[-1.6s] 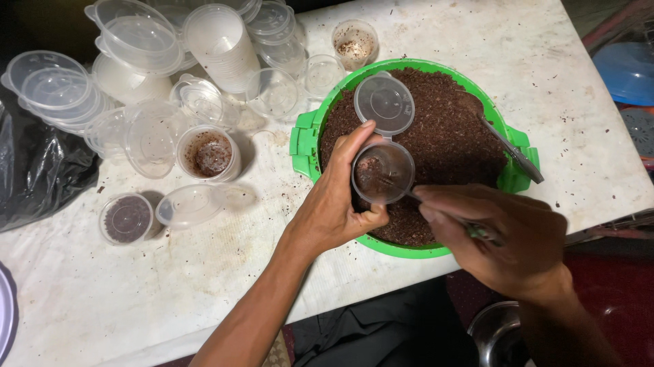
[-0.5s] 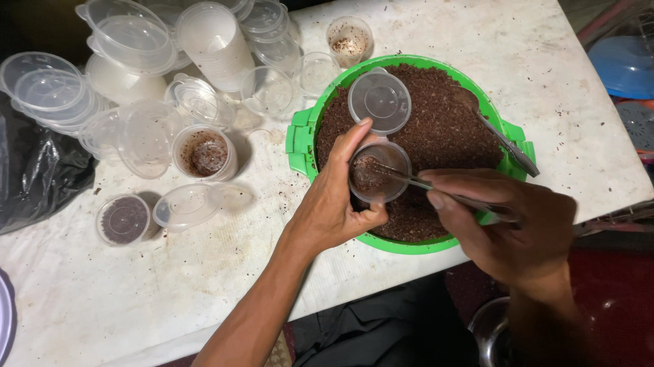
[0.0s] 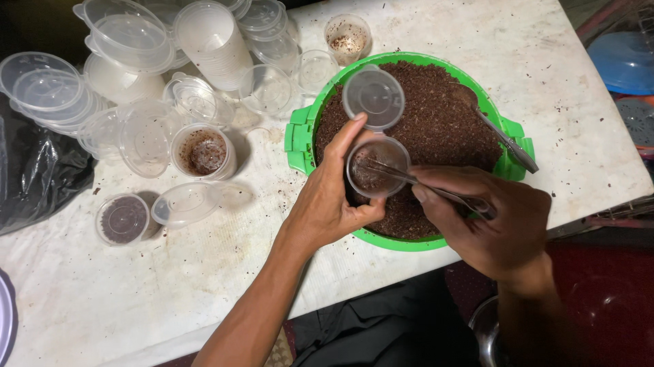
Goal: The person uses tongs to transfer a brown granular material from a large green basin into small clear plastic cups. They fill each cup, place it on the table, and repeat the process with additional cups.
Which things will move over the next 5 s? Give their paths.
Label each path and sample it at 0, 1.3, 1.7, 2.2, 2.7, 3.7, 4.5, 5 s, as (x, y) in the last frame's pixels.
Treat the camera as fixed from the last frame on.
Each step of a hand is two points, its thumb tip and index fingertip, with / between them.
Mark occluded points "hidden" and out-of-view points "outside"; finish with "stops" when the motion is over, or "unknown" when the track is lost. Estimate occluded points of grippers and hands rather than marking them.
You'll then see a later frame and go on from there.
small clear plastic cup with hinged lid: (378, 166) (349, 151) (356, 156) (375, 168) (380, 172) (381, 173) (364, 159) (353, 151)
metal tongs: (429, 188) (424, 212) (484, 215) (462, 201) (416, 202) (438, 195) (489, 210) (423, 222)
left hand: (381, 197)/(359, 117) (353, 183)/(333, 102) (359, 186)/(343, 107) (373, 201)/(363, 118) (374, 205)/(368, 121) (374, 206)/(368, 121) (373, 191)/(344, 114) (361, 181)/(335, 105)
right hand: (421, 188)/(422, 174) (416, 211)/(423, 204) (481, 206)/(480, 222) (457, 200)/(469, 194) (408, 203)/(411, 194) (434, 192)/(437, 185) (488, 204)/(499, 201) (422, 221)/(426, 214)

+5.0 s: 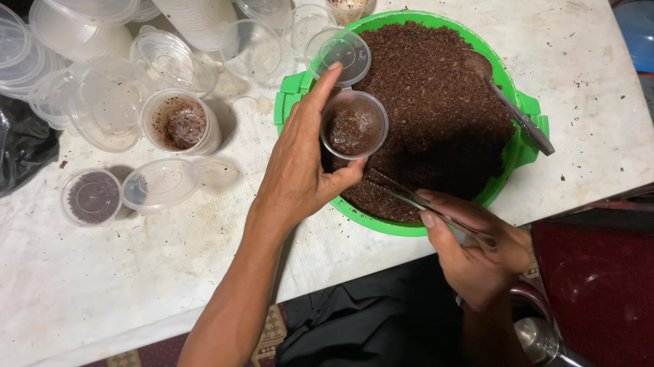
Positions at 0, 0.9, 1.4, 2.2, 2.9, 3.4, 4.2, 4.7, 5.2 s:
small clear plastic cup with hinged lid: (355, 125) (372, 138) (386, 151) (383, 145) (378, 140) (387, 150) (398, 162) (406, 168) (405, 166)
metal tongs: (429, 207) (506, 212) (468, 194) (479, 202) (484, 211) (518, 222) (499, 238) (509, 224) (469, 202)
left hand: (362, 160)/(336, 70) (375, 175)/(359, 83) (381, 189)/(381, 94) (386, 182)/(374, 91) (386, 177)/(362, 85) (390, 187)/(380, 96) (397, 199)/(394, 110) (406, 204)/(406, 116) (403, 200)/(403, 113)
right hand: (428, 206)/(433, 198) (514, 205)/(521, 205) (462, 190)/(475, 191) (471, 197)/(488, 190) (482, 217)/(496, 212) (513, 217)/(536, 219) (491, 228)/(496, 227) (486, 207)/(512, 216) (460, 196)/(468, 190)

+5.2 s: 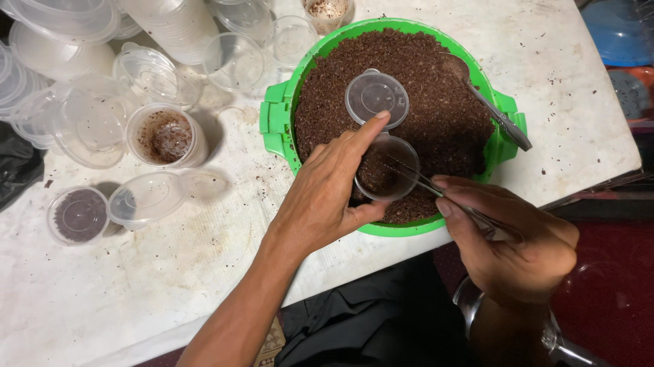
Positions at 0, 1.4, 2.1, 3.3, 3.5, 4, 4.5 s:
small clear plastic cup with hinged lid: (387, 168) (353, 142) (358, 147) (381, 162) (377, 159) (359, 147) (320, 215)
metal tongs: (450, 200) (444, 232) (455, 231) (450, 196) (442, 200) (443, 192) (423, 205)
left hand: (389, 202)/(382, 117) (364, 176)/(334, 89) (367, 180)/(341, 94) (381, 195)/(370, 112) (381, 191)/(368, 107) (369, 182)/(344, 92) (338, 243)/(291, 176)
right hand: (441, 194)/(448, 188) (436, 235)/(444, 222) (445, 217)/(453, 229) (442, 186)/(450, 180) (430, 192)/(445, 187) (434, 190)/(445, 188) (453, 212)/(464, 206)

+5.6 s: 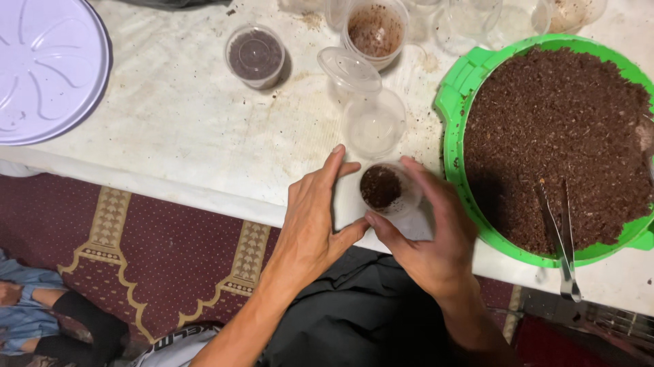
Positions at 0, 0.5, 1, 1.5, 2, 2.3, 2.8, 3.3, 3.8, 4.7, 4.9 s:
small clear plastic cup with hinged lid: (388, 188) (391, 184) (398, 187) (388, 193) (384, 182) (391, 181) (390, 180) (390, 185) (392, 191) (616, 146) (588, 131)
metal tongs: (561, 240) (561, 240) (561, 240) (561, 240) (561, 240) (561, 240) (561, 240) (561, 240) (561, 240) (580, 249) (609, 249)
left hand: (368, 221)/(339, 151) (375, 220)/(348, 149) (382, 223)/(356, 150) (401, 216)/(374, 143) (390, 213)/(378, 135) (388, 202)/(373, 131) (399, 206)/(370, 131) (388, 206)/(376, 143) (385, 216)/(379, 148) (574, 182)/outside (569, 171)/(625, 57)
right hand: (371, 214)/(407, 164) (373, 207)/(409, 161) (383, 206)/(414, 172) (407, 216)/(429, 179) (427, 218)/(449, 187) (426, 214)/(440, 186) (426, 216)/(441, 189) (436, 224)/(448, 198) (426, 222)/(440, 198) (580, 269)/(606, 258) (619, 256)/(646, 259)

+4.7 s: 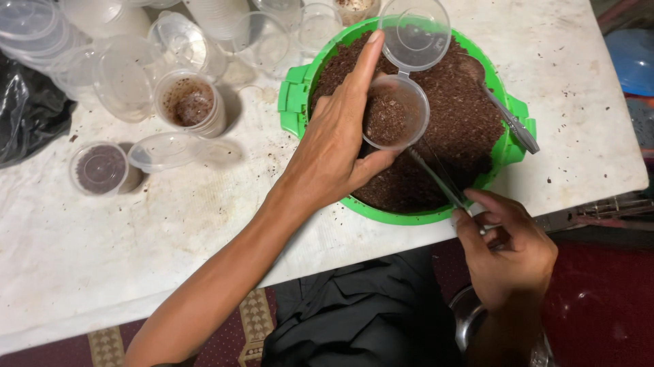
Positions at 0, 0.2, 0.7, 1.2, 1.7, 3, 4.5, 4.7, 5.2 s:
small clear plastic cup with hinged lid: (394, 112) (378, 106) (364, 116) (390, 146) (393, 150) (382, 138) (394, 147) (383, 140) (385, 140)
metal tongs: (452, 194) (466, 185) (463, 164) (498, 205) (544, 211) (490, 222) (484, 201) (518, 215) (468, 214)
left hand: (398, 149)/(372, 42) (397, 139)/(352, 45) (383, 148)/(338, 57) (395, 176)/(379, 96) (397, 182)/(380, 102) (390, 170)/(364, 85) (394, 180)/(381, 95) (387, 174)/(366, 86) (392, 171)/(368, 86)
right hand: (460, 211)/(474, 191) (477, 186)/(494, 180) (458, 160)/(470, 151) (487, 194)/(507, 199) (542, 189)/(545, 195) (477, 215)/(494, 216) (470, 185)/(479, 188) (516, 205)/(536, 211) (456, 209)/(470, 203)

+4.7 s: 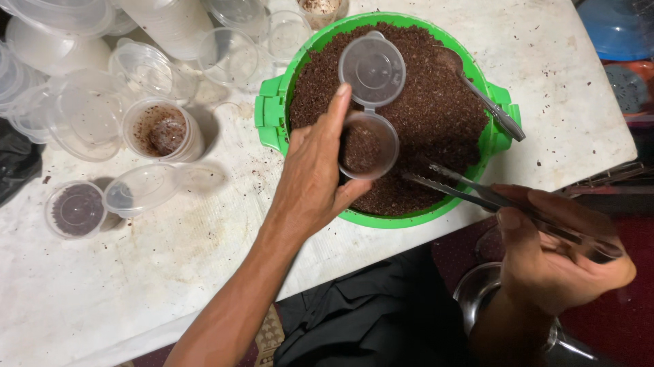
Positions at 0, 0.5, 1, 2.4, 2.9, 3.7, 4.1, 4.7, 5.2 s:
small clear plastic cup with hinged lid: (366, 145) (369, 144) (373, 147) (363, 141) (370, 146) (345, 162) (265, 258) (256, 261) (246, 262)
metal tongs: (511, 209) (461, 211) (524, 208) (456, 205) (452, 192) (441, 182) (429, 188) stops
left hand: (375, 177)/(341, 93) (380, 174)/(343, 93) (380, 177)/(349, 95) (372, 171)/(338, 90) (383, 171)/(347, 92) (364, 189)/(313, 109) (291, 273)/(211, 238) (255, 285)/(205, 245) (242, 292)/(145, 275)
right hand: (507, 199)/(529, 202) (449, 207)/(462, 199) (518, 192)/(530, 203) (447, 197)/(459, 192) (442, 187)/(459, 185) (431, 215)/(453, 182) (402, 262)/(403, 237) (261, 281)/(258, 223) (243, 286)/(233, 231)

